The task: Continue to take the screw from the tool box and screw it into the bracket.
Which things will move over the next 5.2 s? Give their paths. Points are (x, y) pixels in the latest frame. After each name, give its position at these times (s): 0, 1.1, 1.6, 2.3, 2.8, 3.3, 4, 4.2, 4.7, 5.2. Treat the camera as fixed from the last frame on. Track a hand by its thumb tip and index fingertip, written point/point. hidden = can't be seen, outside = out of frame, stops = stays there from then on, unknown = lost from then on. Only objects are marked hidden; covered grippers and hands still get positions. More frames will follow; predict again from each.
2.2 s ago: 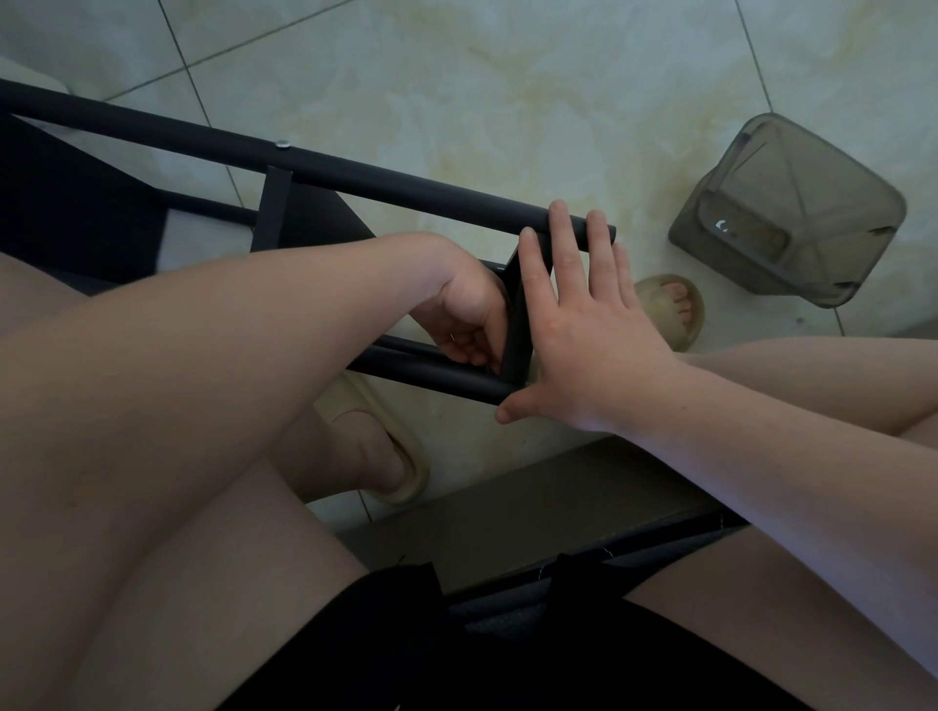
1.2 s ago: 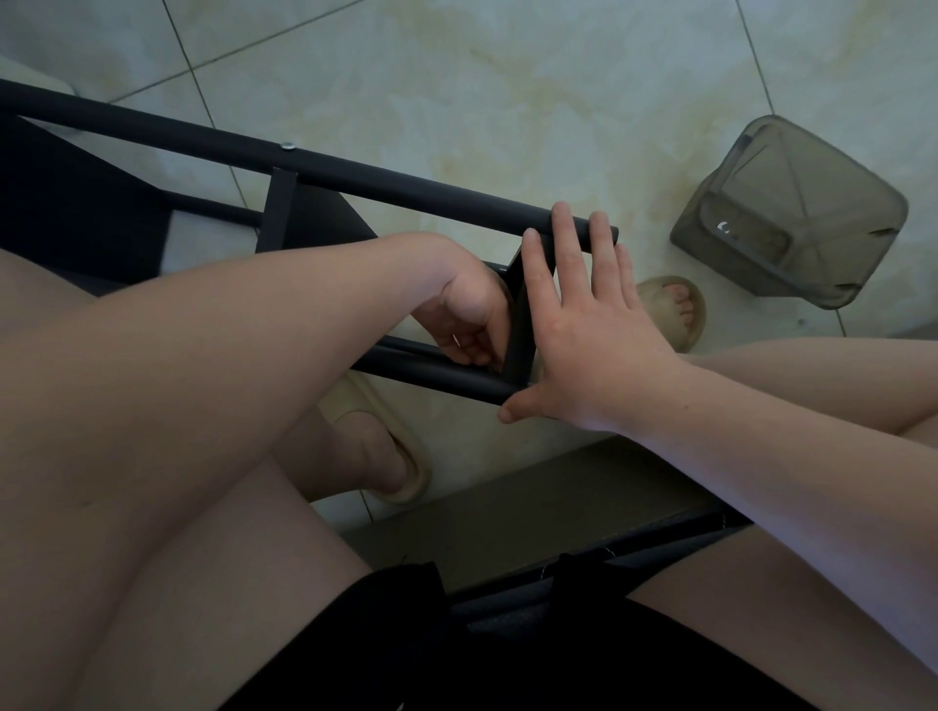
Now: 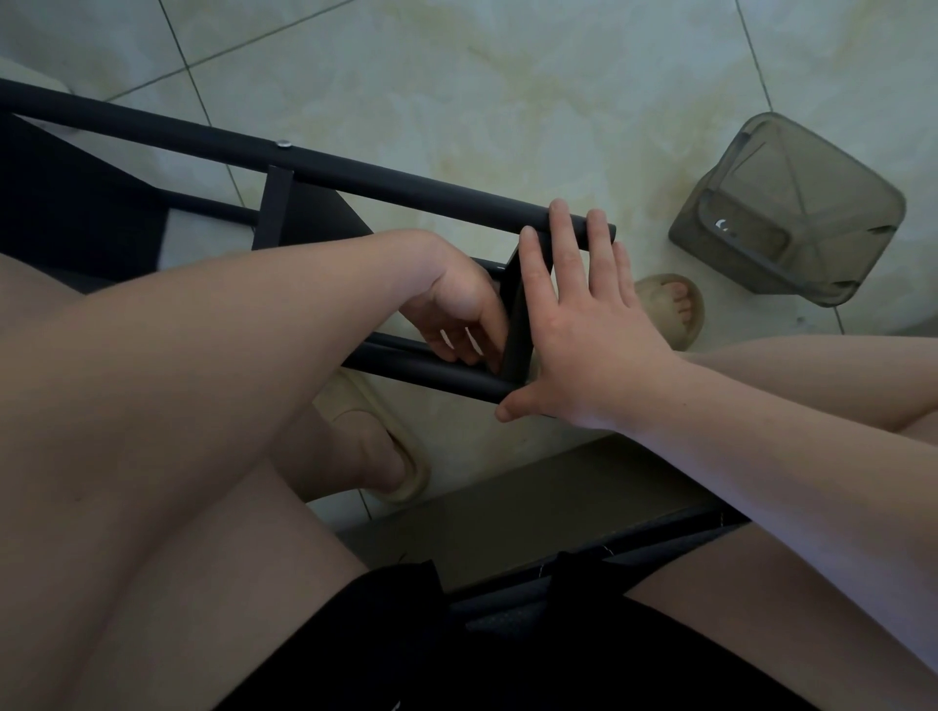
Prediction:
black metal shelf rack: (289, 240) (290, 241) (289, 240) (289, 240) (289, 239) (298, 184) (300, 156) (313, 157) (330, 160) (328, 160)
left hand: (504, 357)/(507, 365) (500, 364)/(504, 367) (498, 363)/(506, 363) (496, 363)/(504, 366) (495, 358)/(511, 359) (468, 211)/(424, 251) (382, 45)/(397, 21) outside outside outside
right hand: (484, 410)/(530, 218) (484, 409)/(530, 218) (483, 409)/(530, 217) (483, 408)/(530, 217) (485, 405)/(531, 216) (515, 263)/(545, 93) (535, 120)/outside (512, 50)/outside outside outside

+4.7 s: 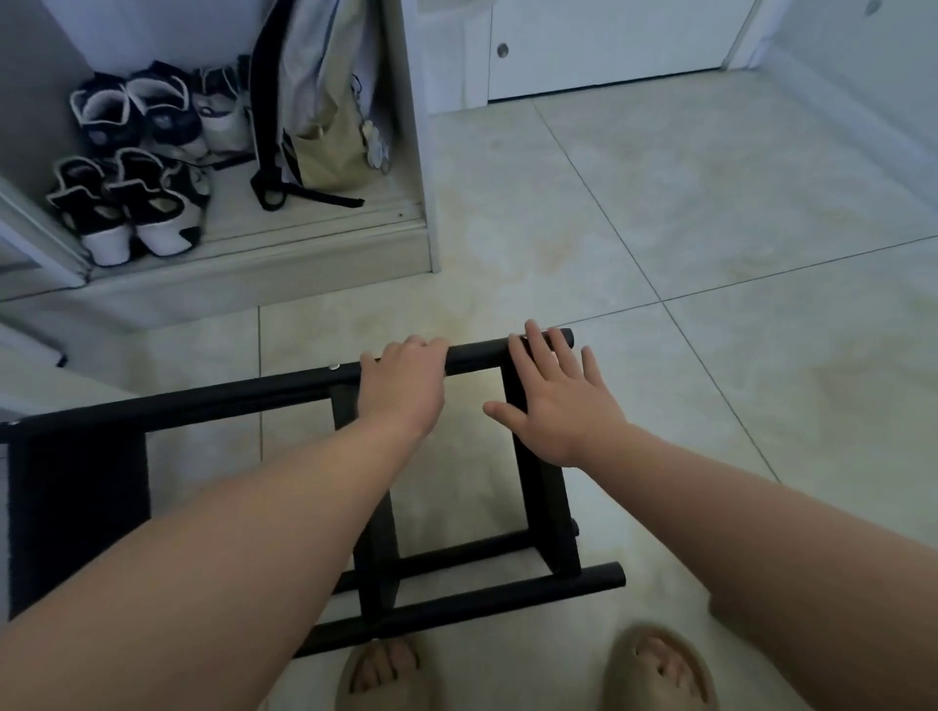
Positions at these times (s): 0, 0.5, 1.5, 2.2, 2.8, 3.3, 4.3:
black metal shelf rack: (359, 506) (357, 487) (359, 432) (359, 432) (359, 432) (359, 432) (351, 447)
silver screw: hidden hidden hidden hidden hidden (795, 547) (578, 526)
left hand: (426, 367)/(438, 359) (428, 361)/(435, 350) (764, 589)/(747, 519) (750, 602)/(741, 600) (753, 598)/(737, 591) (696, 523)/(690, 505) (540, 511)/(544, 531)
right hand: (485, 397)/(514, 331) (477, 376)/(499, 331) (800, 625)/(799, 574) (768, 625)/(757, 611) (739, 606)/(738, 602) (805, 542)/(797, 532) (591, 535)/(589, 531)

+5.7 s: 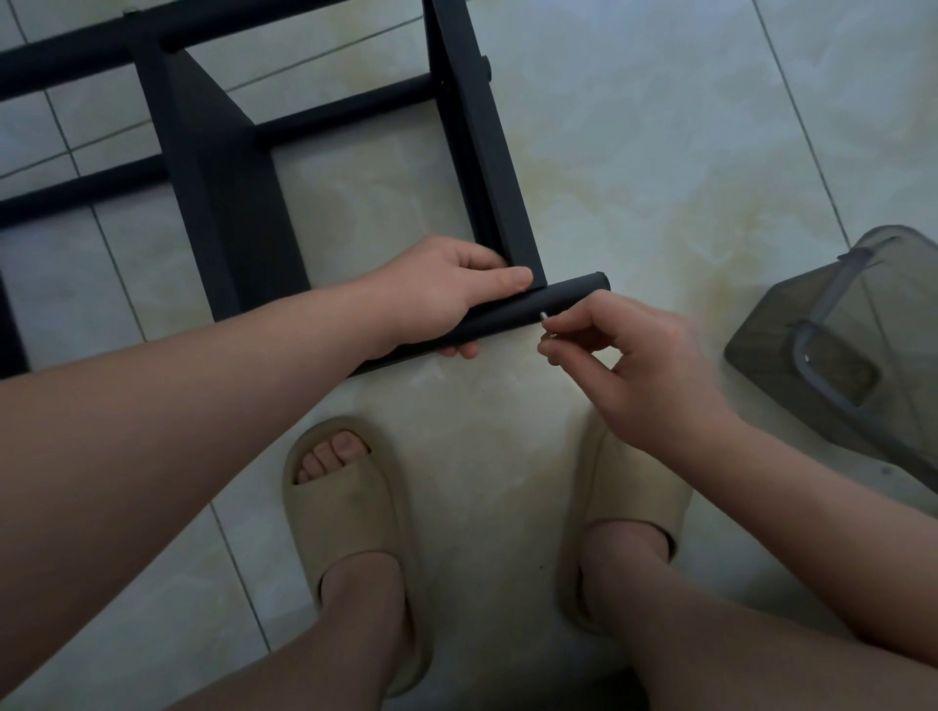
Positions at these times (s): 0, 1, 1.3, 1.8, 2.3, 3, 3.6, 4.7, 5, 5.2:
right hand: (551, 342)/(557, 331) (547, 339)/(559, 333) (548, 339)/(561, 332) (545, 338)/(556, 338) (546, 335)/(558, 335) (543, 335)/(558, 333) (546, 335)/(562, 342) (546, 334)/(562, 332) (549, 317)/(567, 325) (549, 323)/(567, 325)

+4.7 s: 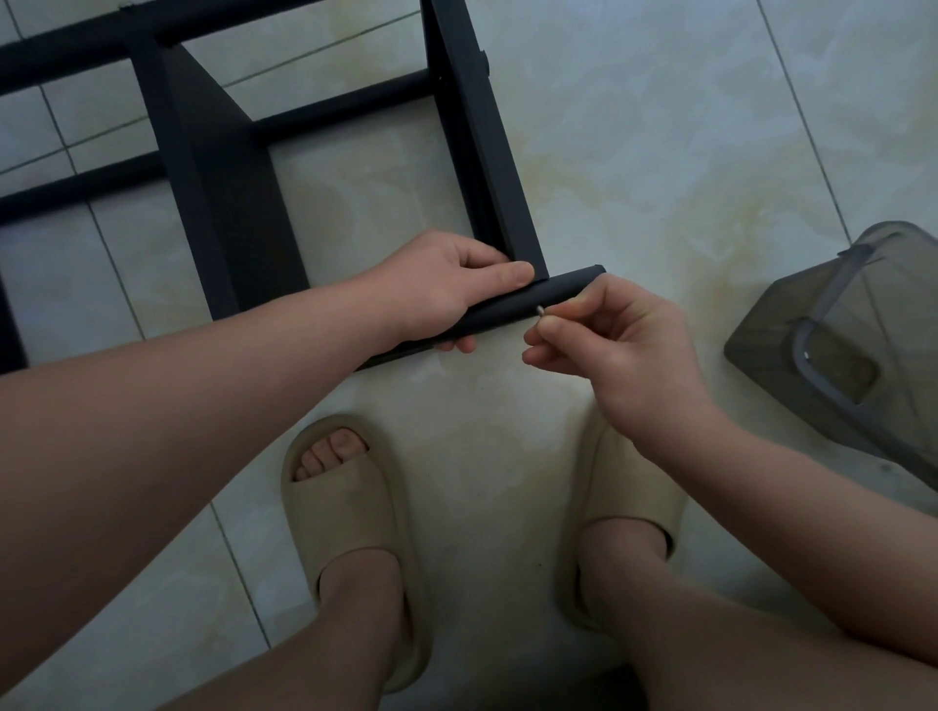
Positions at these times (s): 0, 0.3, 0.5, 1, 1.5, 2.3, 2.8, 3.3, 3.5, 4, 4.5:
black metal shelf rack: (229, 202) (228, 202) (228, 202) (231, 202) (228, 196) (233, 158) (233, 158) (233, 158) (233, 158) (233, 158) (240, 198)
silver screw: (541, 311) (542, 308) (542, 308) (543, 308) hidden hidden hidden hidden hidden (648, 511) hidden
small silver nut: hidden hidden hidden hidden hidden hidden hidden hidden outside (669, 215) (437, 228)
left hand: (536, 262)/(528, 299) (538, 264)/(530, 298) (537, 262)/(527, 299) (534, 262)/(526, 296) (534, 260)/(495, 308) (778, 379)/(742, 328) (822, 316)/(795, 324) (842, 258)/(790, 284) outside/(893, 231) outside/(791, 21) (432, 218)/(471, 207)
right hand: (544, 332)/(560, 329) (547, 314)/(565, 323) (547, 320)/(565, 323) (536, 317)/(568, 311) (528, 315)/(593, 290) (863, 373)/(846, 331) (791, 366)/(789, 350) (915, 307)/(910, 298) outside unknown

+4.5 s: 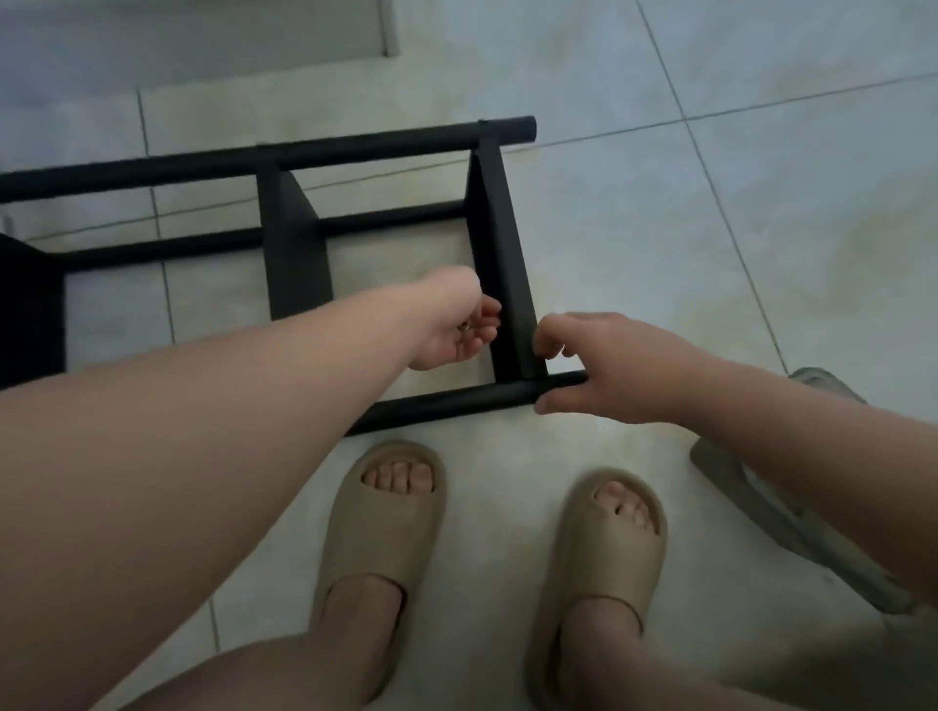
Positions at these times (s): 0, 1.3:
black metal shelf rack: (296, 279) (318, 307)
small silver nut: (465, 330) (517, 388)
left hand: (462, 322)/(493, 318) (511, 381)/(521, 379)
right hand: (532, 405)/(538, 358) (533, 452)/(537, 315)

